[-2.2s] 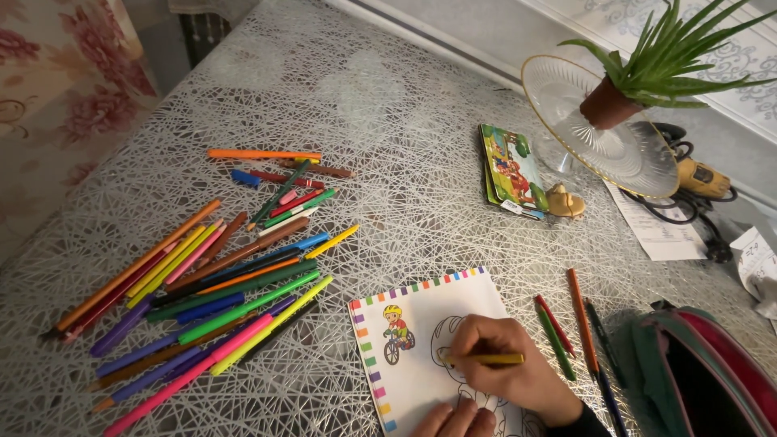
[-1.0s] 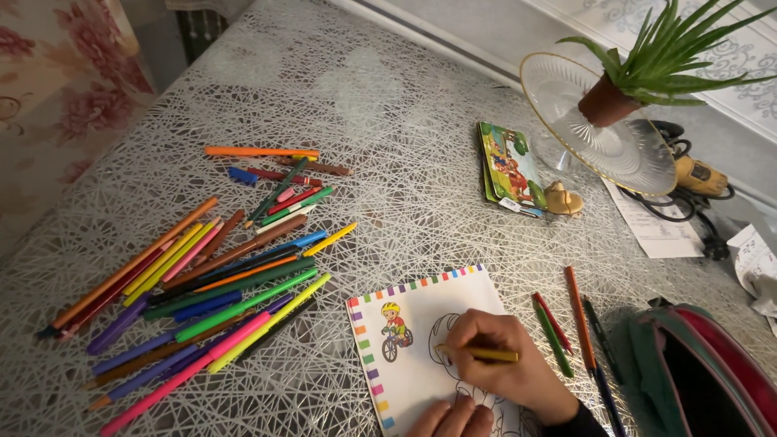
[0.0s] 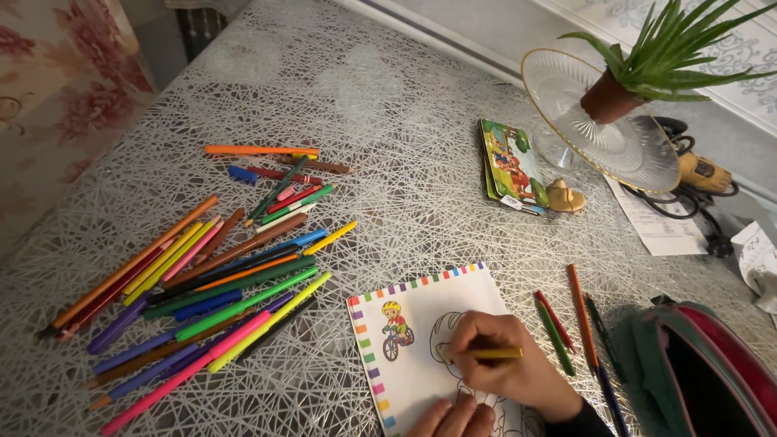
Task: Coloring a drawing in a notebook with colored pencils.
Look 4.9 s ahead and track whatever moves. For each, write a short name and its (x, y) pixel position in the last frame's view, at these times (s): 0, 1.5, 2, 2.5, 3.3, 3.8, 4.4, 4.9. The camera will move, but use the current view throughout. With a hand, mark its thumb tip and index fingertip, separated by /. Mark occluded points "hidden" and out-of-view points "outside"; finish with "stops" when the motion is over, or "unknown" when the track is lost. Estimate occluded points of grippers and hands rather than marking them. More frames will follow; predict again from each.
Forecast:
left hand: (484, 416)/(483, 412) (493, 432)/(484, 414) unknown
right hand: (466, 366)/(463, 361) (462, 372)/(464, 364) (455, 368)/(457, 361) (456, 364)/(458, 359) (454, 357)/(453, 350) (454, 355)/(455, 349) (451, 355)/(453, 350) (461, 364)/(457, 353)

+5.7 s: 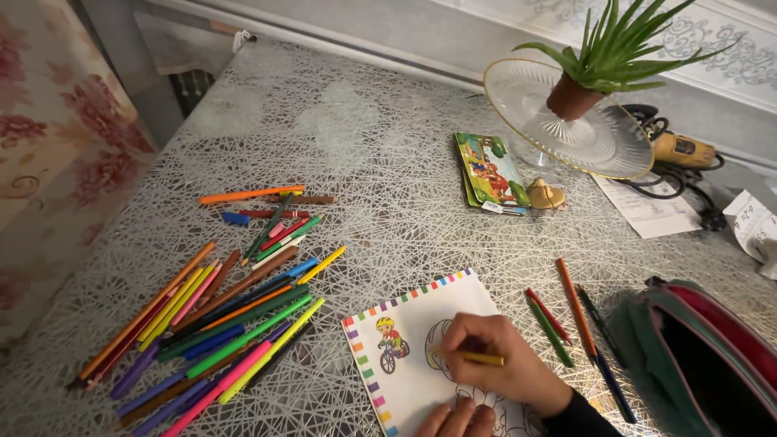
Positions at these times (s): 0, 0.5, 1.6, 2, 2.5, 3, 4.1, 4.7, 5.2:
left hand: (493, 427)/(487, 413) (493, 428)/(487, 416) (498, 433)/(488, 414) (499, 434)/(487, 413) (499, 436)/(489, 416) (496, 436)/(488, 418) outside/(491, 428) stops

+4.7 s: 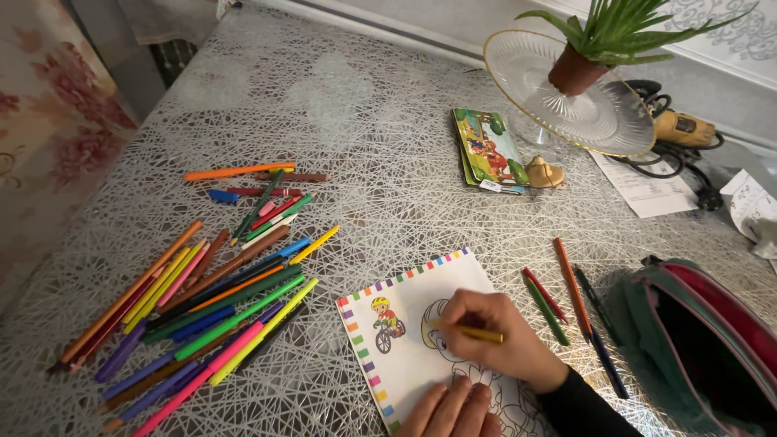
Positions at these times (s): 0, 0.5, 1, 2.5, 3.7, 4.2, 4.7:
right hand: (449, 343)/(453, 339) (448, 342)/(454, 339) (453, 322)/(455, 317) (448, 348)/(453, 343) (450, 354)/(456, 349) (447, 348)/(453, 344) (447, 355)/(456, 347)

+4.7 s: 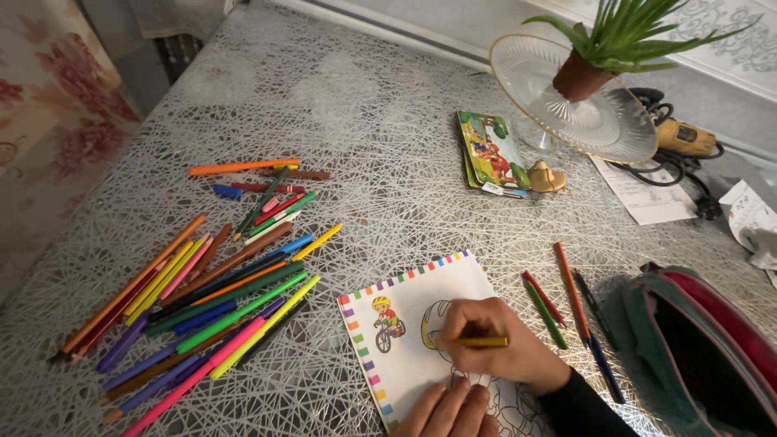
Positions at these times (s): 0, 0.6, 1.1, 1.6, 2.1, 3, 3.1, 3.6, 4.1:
short yellow colored pencil: (472, 342) (475, 338) (470, 330) (491, 314) (473, 333) (475, 333) (476, 336) (471, 334) (475, 340)
right hand: (450, 356)/(458, 349) (449, 347)/(457, 343) (446, 338)/(455, 335) (475, 302)/(472, 317) (447, 341)/(458, 335) (450, 344)/(455, 337) (449, 348)/(456, 341) (447, 342)/(453, 336) (450, 353)/(458, 347)

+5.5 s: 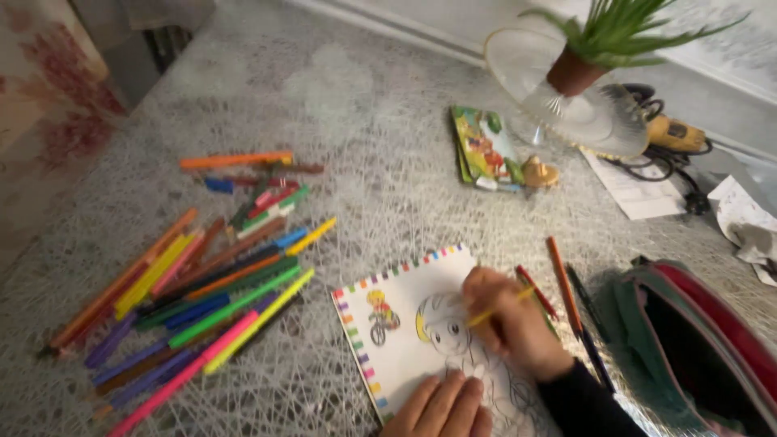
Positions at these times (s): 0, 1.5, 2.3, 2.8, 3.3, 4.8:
short yellow colored pencil: (499, 308) (472, 328) (473, 329) (473, 326) (474, 322) (478, 328)
right hand: (483, 298)/(474, 305) (450, 334)/(448, 330) (450, 336)/(449, 335) (450, 331)/(450, 329) (451, 331)/(451, 319) (451, 334)/(460, 331)

